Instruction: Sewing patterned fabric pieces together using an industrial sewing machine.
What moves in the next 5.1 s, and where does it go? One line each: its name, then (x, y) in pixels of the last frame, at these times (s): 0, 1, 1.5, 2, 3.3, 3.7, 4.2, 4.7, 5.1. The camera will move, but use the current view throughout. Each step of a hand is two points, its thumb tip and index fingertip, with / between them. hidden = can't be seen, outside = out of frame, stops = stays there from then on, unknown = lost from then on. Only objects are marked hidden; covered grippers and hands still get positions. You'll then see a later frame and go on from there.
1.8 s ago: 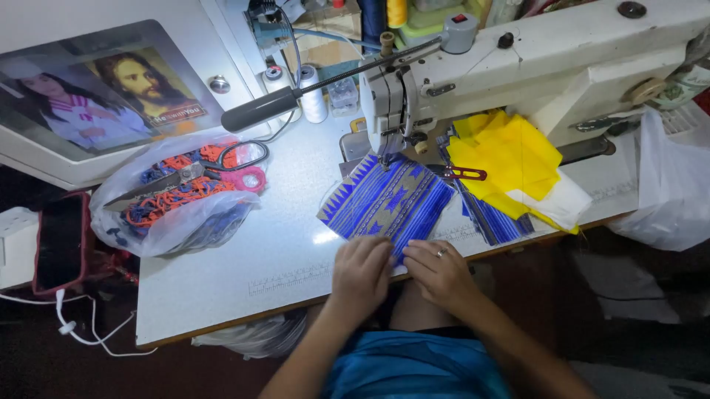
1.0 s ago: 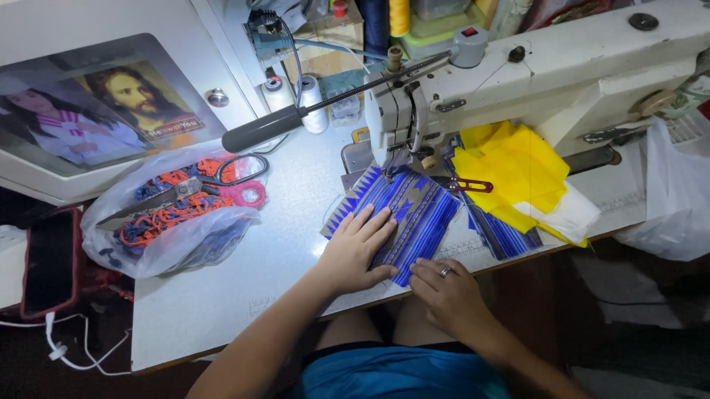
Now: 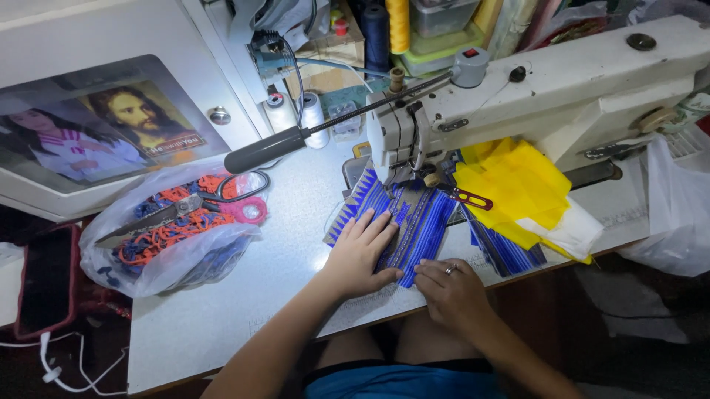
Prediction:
blue patterned fabric square: (394, 222) (384, 198) (376, 184) (366, 169) (357, 159) (357, 155) (347, 174) (340, 231) (370, 251)
left hand: (401, 275)/(395, 223) (398, 241)/(380, 192) (389, 224)/(374, 177) (382, 203)/(370, 161) (378, 192)/(373, 159) (373, 183)/(368, 161) (364, 213)/(355, 190) (379, 275)/(361, 254) (345, 277)/(356, 257)
right hand: (424, 285)/(414, 278) (419, 249)/(412, 246) (409, 227)/(402, 229) (404, 210)/(397, 210) (406, 212)/(398, 198) (407, 211)/(404, 201) (414, 212)/(409, 207) (419, 210)/(413, 204) (430, 218)/(424, 211)

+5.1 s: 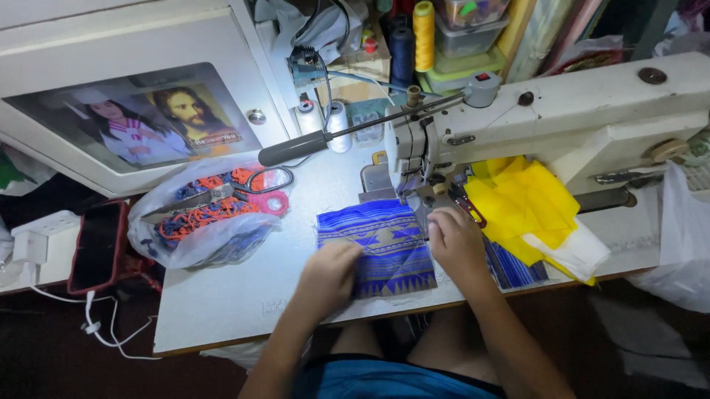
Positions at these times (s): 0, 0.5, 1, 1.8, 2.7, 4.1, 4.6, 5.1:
blue patterned fabric square: (375, 246) (397, 259) (416, 256) (442, 241) (446, 236) stops
left hand: (350, 267)/(362, 250) (368, 291)/(376, 276) (376, 295)/(379, 271) (407, 313)/(416, 292) (408, 263)/(406, 224) (405, 263)/(400, 225) stops
right hand: (434, 223)/(430, 217) (441, 254)/(450, 227) (466, 242)/(477, 246) (494, 218)/(493, 203) (444, 271)/(450, 259) (405, 296)/(405, 273) stops

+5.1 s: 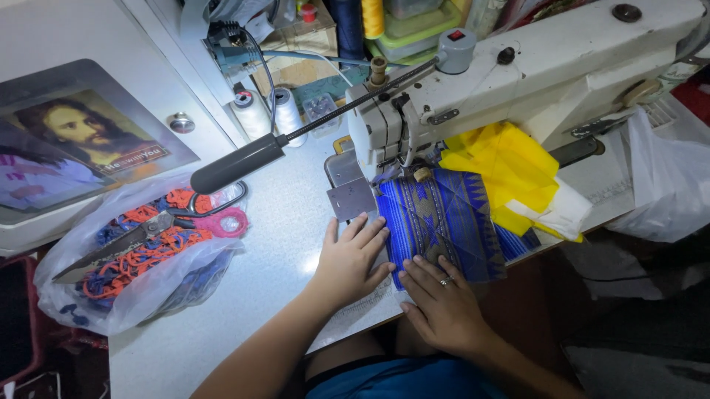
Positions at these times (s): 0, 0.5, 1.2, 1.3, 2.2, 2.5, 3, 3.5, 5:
blue patterned fabric square: (438, 227) (434, 213) (426, 194) (424, 194) (420, 193) (420, 194) (420, 202) (423, 212) (419, 214)
left hand: (394, 268)/(386, 229) (394, 261)/(386, 226) (389, 255)/(384, 228) (388, 255)/(385, 227) (389, 255)/(384, 230) (391, 253)/(384, 232) (380, 240)/(370, 232) (367, 239)/(362, 229) (386, 283)/(381, 263)
right hand: (404, 304)/(398, 276) (400, 285)/(397, 259) (395, 261)/(392, 237) (395, 258)/(392, 234) (402, 240)/(396, 221) (477, 211)/(451, 194) (467, 220)/(454, 216) (449, 261)/(439, 253) (409, 286)/(400, 254)

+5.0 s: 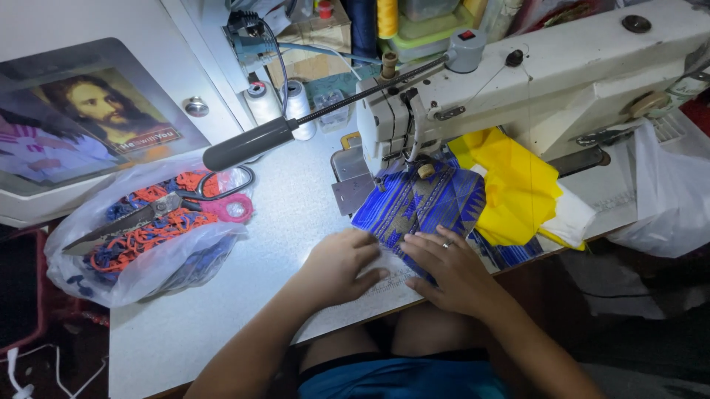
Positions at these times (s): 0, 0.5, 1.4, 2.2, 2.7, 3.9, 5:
blue patterned fabric square: (419, 211) (422, 206) (415, 195) (405, 175) (404, 171) (403, 171) (395, 171)
left hand: (383, 276)/(379, 257) (390, 285)/(391, 240) (391, 276)/(386, 227) (390, 238)/(380, 195) (383, 235)/(377, 192) (383, 222)/(372, 183) (381, 219)/(365, 188)
right hand: (405, 281)/(399, 249) (400, 277)/(398, 247) (399, 264)/(395, 233) (393, 229)/(391, 200) (402, 219)/(407, 200) (409, 212)/(413, 190) (445, 206)/(432, 190)

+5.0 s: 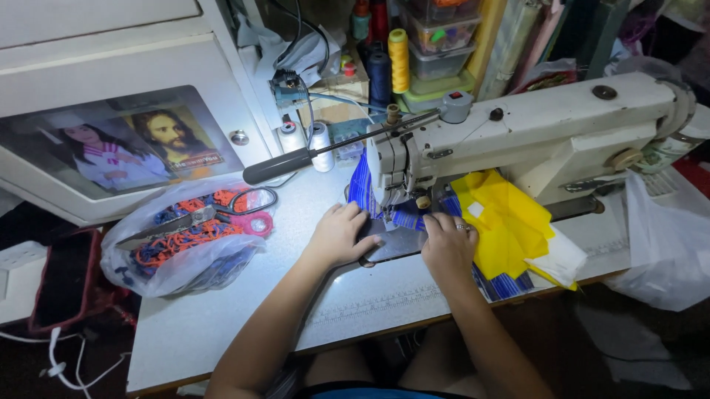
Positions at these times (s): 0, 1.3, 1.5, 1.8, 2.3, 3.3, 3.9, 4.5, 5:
blue patterned fabric square: (394, 199) (344, 234) (341, 231) (349, 240) (356, 254) (358, 246) (352, 274) (352, 284) (354, 292)
sewing machine handwheel: (677, 109) hidden hidden hidden hidden (686, 102) (670, 102) (655, 91) hidden
left hand: (379, 240)/(367, 213) (392, 336)/(390, 333) (367, 281)/(360, 270) (382, 313)/(377, 273) (363, 272)/(368, 239) (393, 265)/(391, 230) (390, 277)/(392, 241) (383, 278)/(386, 251) (326, 212)/(343, 211)
right hand: (436, 233)/(426, 218) (423, 232)/(423, 222) (425, 234)/(421, 223) (424, 235)/(421, 224) (423, 236)/(418, 226) (683, 109)/(684, 113) (680, 126)/(681, 124) unknown

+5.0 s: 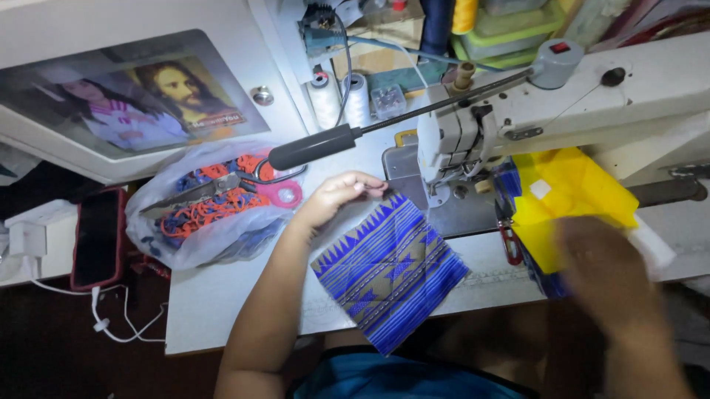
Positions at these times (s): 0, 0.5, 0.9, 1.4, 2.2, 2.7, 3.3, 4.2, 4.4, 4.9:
blue patterned fabric square: (388, 272) (393, 278) (398, 284) (399, 285) (394, 294) (384, 274) (383, 268) (402, 278) (407, 277) (409, 279)
red thread snips: (509, 242) (501, 231) (466, 236) (449, 232) (473, 207) (500, 218) stops
left hand: (362, 185)/(382, 182) (408, 197)/(421, 200) (434, 193)/(446, 202) (418, 196)/(438, 201) (424, 232)/(432, 233) (344, 227)/(353, 215) (358, 230)/(357, 214) (383, 222)/(375, 215) (389, 221)/(383, 223) (390, 228)/(385, 226)
right hand: (566, 233)/(573, 225) (510, 243)/(513, 231) (482, 230)/(474, 226) (438, 231)/(451, 233) (475, 208)/(490, 197) (437, 193)/(442, 193) (475, 176)/(483, 175) (442, 280)/(428, 253) (452, 272)/(435, 245) (457, 278)/(449, 255)

